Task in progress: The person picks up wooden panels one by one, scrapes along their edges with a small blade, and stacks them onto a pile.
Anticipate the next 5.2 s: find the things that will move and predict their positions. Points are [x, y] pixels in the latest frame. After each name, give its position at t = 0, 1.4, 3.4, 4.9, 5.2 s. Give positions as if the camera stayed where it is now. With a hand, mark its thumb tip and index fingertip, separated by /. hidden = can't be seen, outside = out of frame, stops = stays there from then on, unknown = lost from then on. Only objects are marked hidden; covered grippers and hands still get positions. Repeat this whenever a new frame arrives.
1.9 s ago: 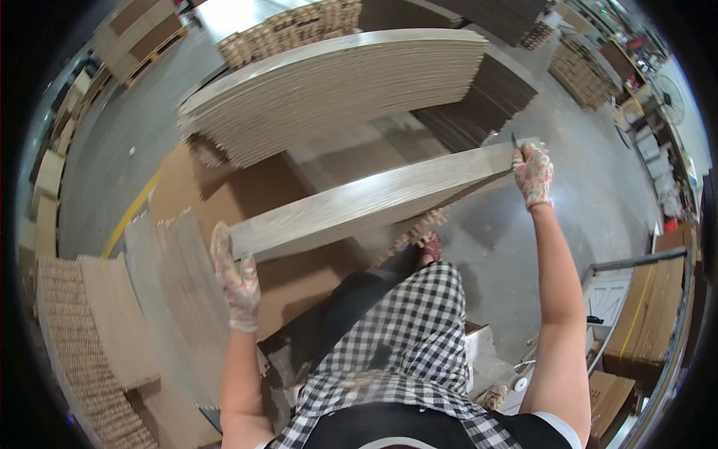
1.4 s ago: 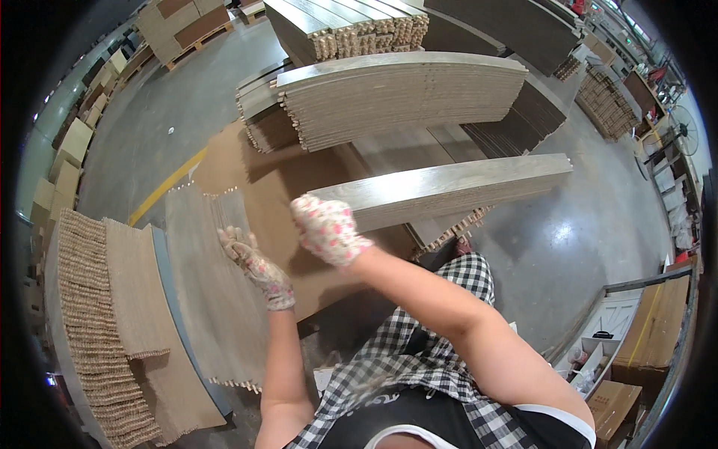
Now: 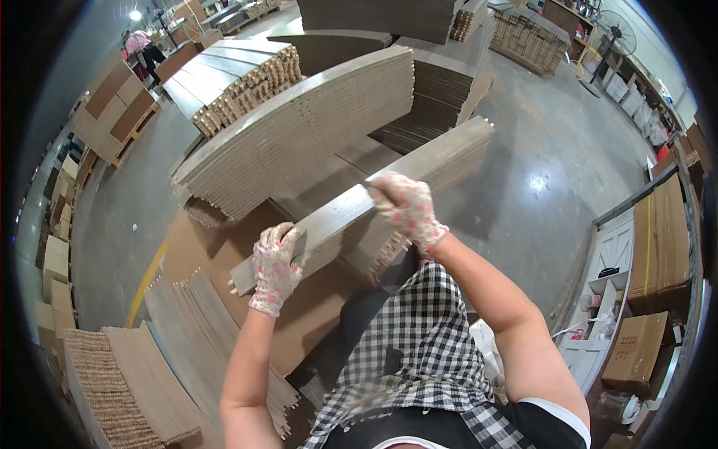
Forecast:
small metal blade: [367, 185] [494, 116] [254, 267] [359, 192] [504, 126]
long grey wooden panel with dowels: [359, 202] [384, 190] [330, 215] [345, 209] [368, 195]
left hand: [301, 255]/[295, 227] [304, 262]/[290, 246] [256, 287]/[248, 290] [311, 249]/[292, 235] [319, 248]/[298, 233]
right hand: [370, 192]/[371, 188] [495, 123]/[500, 126] [269, 273]/[266, 268] [373, 197]/[372, 196] [502, 127]/[503, 127]

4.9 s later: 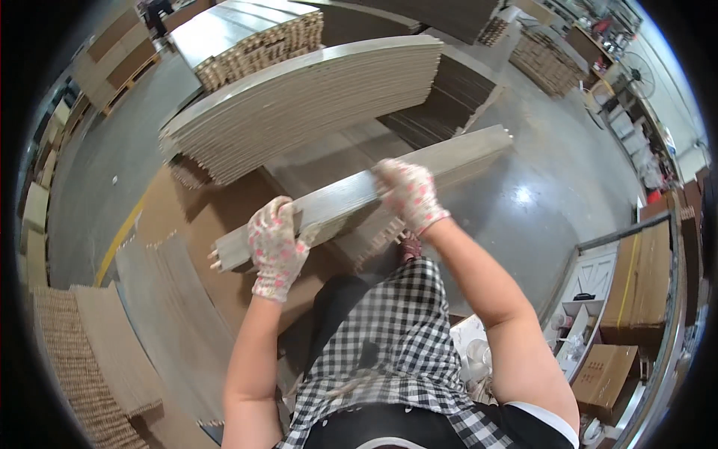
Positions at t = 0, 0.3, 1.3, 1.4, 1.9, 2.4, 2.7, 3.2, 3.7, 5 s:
small metal blade: [374, 175] [524, 142] [448, 232] [448, 235] [444, 244] [440, 251] [443, 252] [454, 258] [441, 249] [338, 204]
long grey wooden panel with dowels: [359, 191] [383, 181] [196, 282] [204, 288] [220, 296] [205, 286] [221, 282] [225, 285] [223, 288] [196, 305]
left hand: [312, 226]/[294, 208] [321, 227]/[302, 207] [239, 337]/[214, 332] [240, 335]/[219, 330] [248, 335]/[230, 330] [236, 326]/[223, 320] [253, 330]/[240, 321] [272, 337]/[247, 331] [270, 337]/[239, 334] [236, 273]/[210, 255]
right hand: [387, 183]/[387, 182] [524, 143]/[524, 142] [451, 243]/[450, 242] [453, 245]/[451, 245] [447, 253]/[445, 255] [444, 259]/[442, 260] [448, 262]/[446, 263] [454, 266]/[453, 269] [440, 258]/[439, 260] [353, 217]/[353, 217]

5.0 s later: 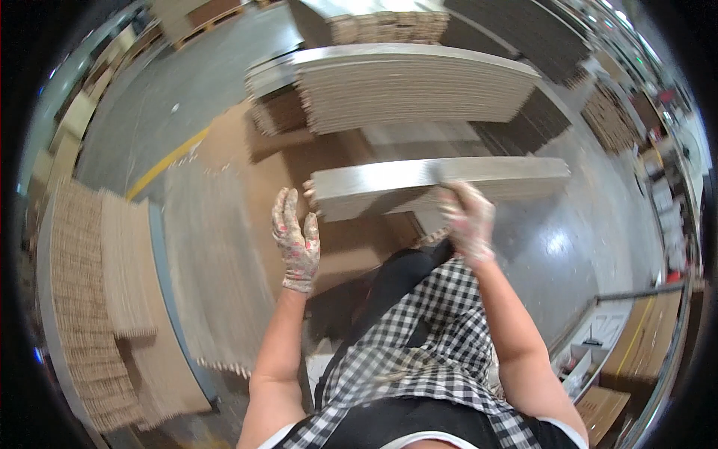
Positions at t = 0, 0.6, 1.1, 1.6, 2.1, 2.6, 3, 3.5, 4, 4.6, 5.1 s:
small metal blade: [439, 180] [579, 170] [314, 185] [449, 175] [548, 175] [542, 194] [432, 168] [521, 167] [576, 170] [477, 158] [401, 158]
long grey wooden panel with dowels: [432, 172] [470, 184] [445, 176] [436, 175] [439, 176] [462, 177] [465, 176] [474, 180] [474, 180] [431, 177] [437, 177]
left hand: [313, 219]/[295, 193] [331, 210]/[324, 179] [306, 199]/[283, 176] [292, 212]/[278, 191] [401, 196]/[401, 160] [398, 197]/[405, 170] [401, 202]/[406, 165] [392, 208]/[400, 168] [402, 206]/[408, 168] [312, 205]/[300, 182] [293, 219]/[290, 196]
right hand: [450, 195]/[448, 195] [576, 177]/[578, 180] [339, 205]/[338, 199] [330, 205]/[330, 198] [551, 184]/[551, 188] [536, 206]/[537, 206] [449, 188]/[450, 184] [530, 178]/[532, 179] [573, 178]/[575, 179] [473, 169]/[474, 172] [392, 182]/[394, 181]

